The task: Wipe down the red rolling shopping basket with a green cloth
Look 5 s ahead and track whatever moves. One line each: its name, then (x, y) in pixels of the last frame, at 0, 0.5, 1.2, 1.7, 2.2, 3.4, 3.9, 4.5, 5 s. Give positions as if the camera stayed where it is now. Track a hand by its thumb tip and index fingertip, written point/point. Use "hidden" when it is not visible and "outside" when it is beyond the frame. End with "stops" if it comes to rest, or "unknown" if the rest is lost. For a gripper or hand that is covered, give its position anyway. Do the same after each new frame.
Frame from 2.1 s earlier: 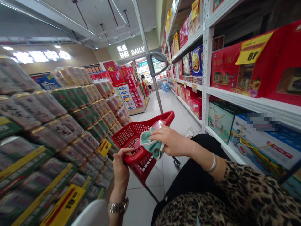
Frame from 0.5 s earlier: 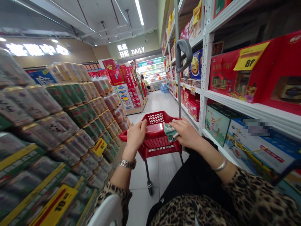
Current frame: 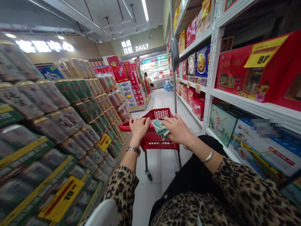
red rolling shopping basket: (158, 133) (156, 129) (157, 131) (159, 133) (161, 133) (160, 137) (159, 135) (145, 137) (143, 143)
green cloth: (160, 129) (170, 125) (169, 127) (174, 130) (175, 131) (170, 135) (177, 135) (166, 150) (143, 154)
right hand: (160, 134)/(154, 127) (166, 130)/(161, 123) (168, 134)/(161, 126) (173, 136)/(164, 128) (174, 137)/(166, 129) (174, 143)/(161, 133) (178, 141)/(167, 132) (166, 154)/(157, 143) (137, 156)/(134, 147)

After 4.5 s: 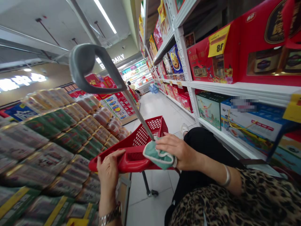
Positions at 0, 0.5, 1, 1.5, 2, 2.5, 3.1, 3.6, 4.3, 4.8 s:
red rolling shopping basket: (139, 147) (136, 155) (134, 159) (137, 152) (141, 151) (143, 147) (139, 150) (138, 151) (135, 145) (137, 141)
green cloth: (159, 155) (141, 165) (146, 149) (158, 141) (167, 136) (125, 162) (164, 141) (169, 137) (168, 138) (167, 124)
left hand: (108, 158)/(118, 155) (121, 171)/(104, 160) (109, 164)/(94, 170) (95, 161)/(92, 168) (95, 157)/(94, 163) (103, 152)/(99, 160) (96, 154)/(93, 160) (94, 156)/(91, 162) (91, 150)/(87, 152) unknown
right hand: (160, 158)/(148, 151) (135, 169)/(129, 161) (139, 152)/(140, 150) (151, 144)/(151, 142) (160, 138)/(161, 138) (122, 169)/(118, 157) (160, 144)/(157, 141) (167, 142)/(163, 139) (166, 142)/(163, 143) (166, 125)/(161, 128)

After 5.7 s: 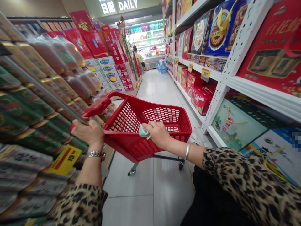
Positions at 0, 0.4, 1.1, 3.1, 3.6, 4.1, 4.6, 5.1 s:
red rolling shopping basket: (140, 129) (145, 123) (142, 129) hidden hidden (137, 125) (135, 129) (137, 133)
green cloth: (144, 131) (153, 128) (158, 131) (154, 148) (162, 149) (161, 149) (156, 162) (151, 167)
left hand: (86, 126)/(81, 123) (98, 121)/(95, 120) (95, 129)/(90, 127) unknown
right hand: (142, 134)/(137, 129) (147, 141)/(142, 131) (154, 140)/(151, 129) (151, 159)/(147, 142) (160, 152)/(152, 146) (159, 149)/(151, 146) (151, 159)/(143, 157) (146, 162)/(137, 162)

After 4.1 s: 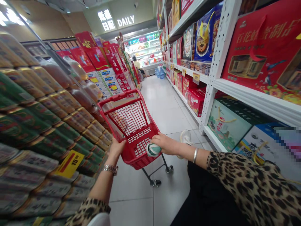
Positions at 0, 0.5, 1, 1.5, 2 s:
red rolling shopping basket: (133, 129) (131, 133) (134, 136) (142, 135) (148, 140)
green cloth: (153, 149) (148, 162) (143, 166) (143, 161) (131, 173)
left hand: (119, 143)/(112, 138) (113, 159)/(103, 147) (106, 165)/(100, 149) (101, 157)/(90, 154) (112, 174)/(106, 163)
right hand: (152, 149)/(144, 147) (144, 159)/(137, 157) (139, 162)/(130, 162) (140, 159)/(130, 158) (133, 174)/(119, 171)

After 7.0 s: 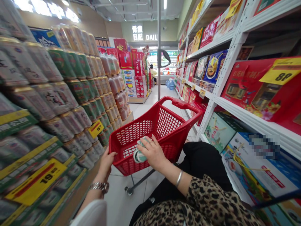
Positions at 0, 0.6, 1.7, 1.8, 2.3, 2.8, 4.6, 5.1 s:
red rolling shopping basket: (150, 136) (146, 138) (140, 138) (141, 138) (134, 133) hidden (147, 136) (144, 127)
green cloth: (141, 152) (185, 120) (169, 132) (176, 127) (151, 142) (146, 146) (158, 159) (148, 145)
left hand: (111, 155)/(109, 145) (105, 151)/(106, 142) (138, 143)/(139, 150) (134, 143)/(135, 150) (119, 139)/(118, 135) unknown
right hand: (137, 152)/(131, 149) (183, 125)/(175, 117) (171, 134)/(162, 128) (176, 131)/(167, 124) (153, 144)/(139, 137) (148, 147)/(134, 139) (151, 161)/(148, 143) (140, 150)/(140, 137)

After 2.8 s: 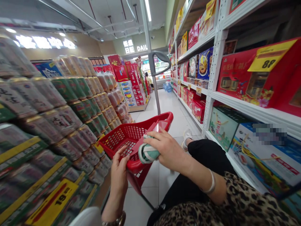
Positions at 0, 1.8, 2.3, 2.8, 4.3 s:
red rolling shopping basket: hidden (147, 142) (145, 134) (146, 135) (137, 148)
green cloth: (148, 152) (160, 163) (150, 151) (163, 145) (161, 140)
right hand: (150, 153)/(135, 147) (154, 166)/(148, 149) (142, 157)/(141, 144) (156, 149)/(152, 139) (155, 143)/(152, 138)

